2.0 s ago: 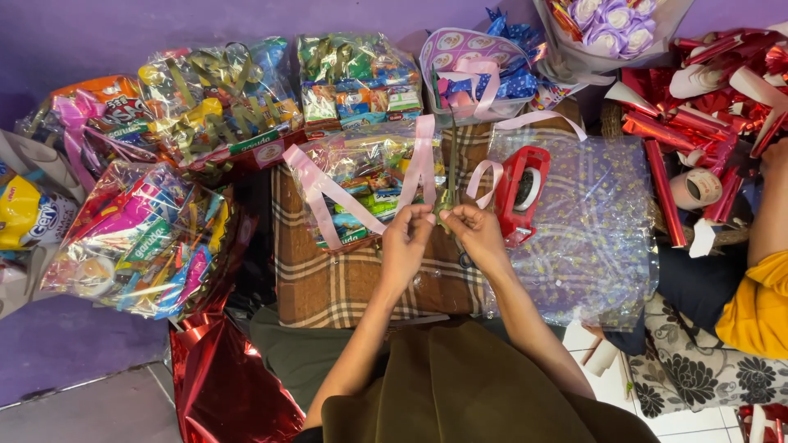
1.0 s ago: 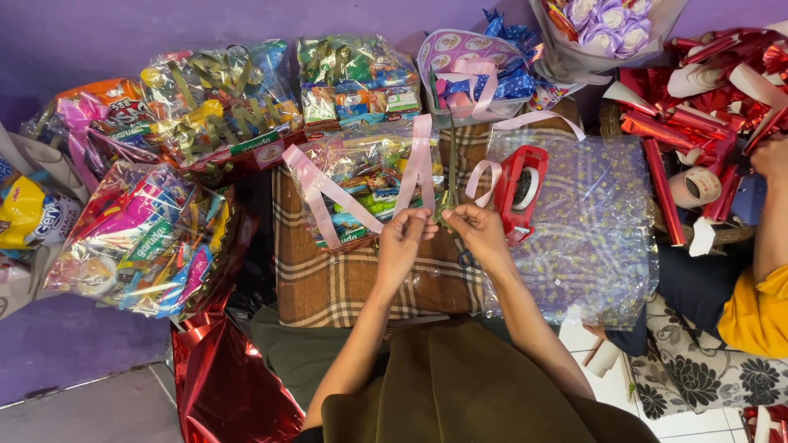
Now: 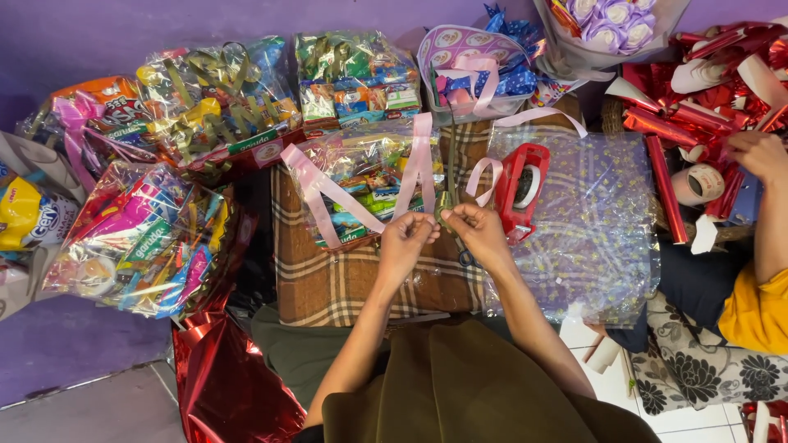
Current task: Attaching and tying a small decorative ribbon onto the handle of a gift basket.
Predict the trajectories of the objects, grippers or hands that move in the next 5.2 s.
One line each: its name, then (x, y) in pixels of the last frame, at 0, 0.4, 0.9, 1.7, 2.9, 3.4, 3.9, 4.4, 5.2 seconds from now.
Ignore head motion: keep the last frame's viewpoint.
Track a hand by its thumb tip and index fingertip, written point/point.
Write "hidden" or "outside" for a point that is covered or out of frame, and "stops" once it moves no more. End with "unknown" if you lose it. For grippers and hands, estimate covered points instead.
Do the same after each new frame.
left hand: (429, 222)/(434, 220) (432, 227)/(433, 221) (432, 226)/(433, 221) (424, 212)/(435, 211) (436, 217)/(436, 214) (416, 207)/(418, 203) (425, 213)/(425, 212) (430, 215)/(430, 215) (433, 220)/(433, 217)
right hand: (444, 216)/(445, 220) (444, 214)/(445, 219) (448, 217)/(443, 215) (450, 220)/(446, 214) (448, 219)/(444, 216) (445, 226)/(433, 230) (439, 219)/(442, 209) (440, 220)/(431, 211) (437, 214)/(445, 197)

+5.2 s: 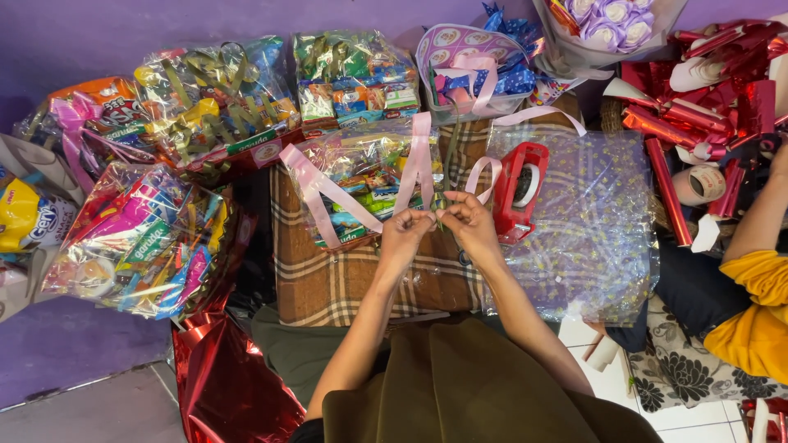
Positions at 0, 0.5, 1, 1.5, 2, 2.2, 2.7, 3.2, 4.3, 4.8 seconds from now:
left hand: (432, 219)/(432, 215) (433, 217)/(433, 215) (433, 219)/(434, 217) (423, 209)/(424, 208) (421, 207)/(422, 204) (420, 205)/(422, 202) (424, 205)/(426, 206) (428, 209)/(432, 211) stops
right hand: (436, 213)/(444, 196) (440, 213)/(447, 194) (439, 214)/(446, 194) (437, 225)/(434, 219) (444, 224)/(441, 221) (435, 215)/(440, 217) (435, 219)/(438, 202) (439, 212)/(440, 207) stops

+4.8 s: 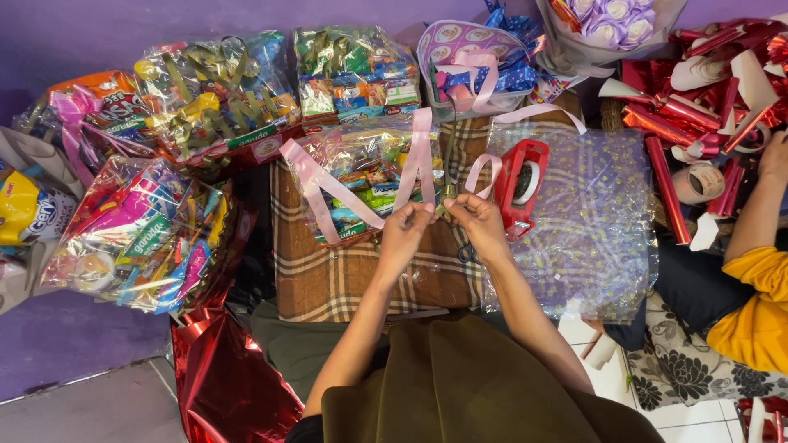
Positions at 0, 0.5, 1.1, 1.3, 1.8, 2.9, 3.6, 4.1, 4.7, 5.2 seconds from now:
small olive-green ribbon: (441, 204) (441, 201) (440, 205) (440, 208) (436, 207) (429, 203) (417, 192) (413, 194) stops
black-handled scissors: (465, 246) (465, 246) (465, 246) (465, 246) (465, 246) (472, 242) (450, 239) (437, 224) stops
left hand: (430, 207)/(435, 211) (437, 209)/(437, 210) (437, 210)/(437, 208) (440, 213)/(433, 208) (437, 212)/(435, 217) (430, 202)/(432, 202) (410, 197)/(411, 197) (408, 196)/(408, 201) stops
right hand: (445, 204)/(445, 205) (440, 206)/(443, 203) (440, 208)/(440, 203) (441, 211)/(441, 206) (446, 216)/(443, 208) (466, 258)/(480, 255) (460, 257)/(443, 249) (438, 237)/(428, 237) (428, 238)/(427, 236) (426, 238)/(425, 233)

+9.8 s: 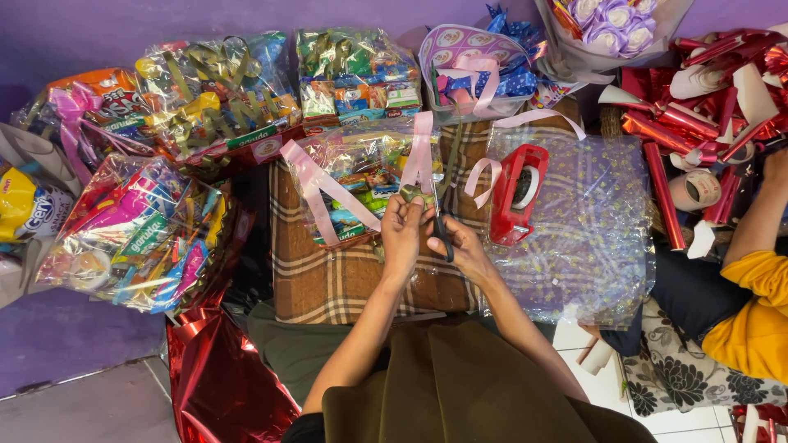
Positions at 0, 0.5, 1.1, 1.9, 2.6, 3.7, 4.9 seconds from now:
small olive-green ribbon: (412, 193) (414, 194) (415, 194) (418, 195) (422, 199) (433, 218) (438, 217)
black-handled scissors: (440, 224) (440, 225) (441, 225) (444, 225) (463, 234) (457, 248) (457, 248)
left hand: (416, 198)/(416, 202) (417, 199)/(417, 203) (419, 199)/(419, 201) (420, 201)/(422, 203) (424, 206)/(424, 207) (431, 219)/(432, 221) (429, 217)/(427, 215)
right hand: (428, 242)/(428, 233) (428, 243)/(428, 235) (431, 242)/(430, 234) (432, 243)/(432, 234) (456, 247)/(468, 242) (439, 217)/(440, 215) (442, 213)/(443, 209)

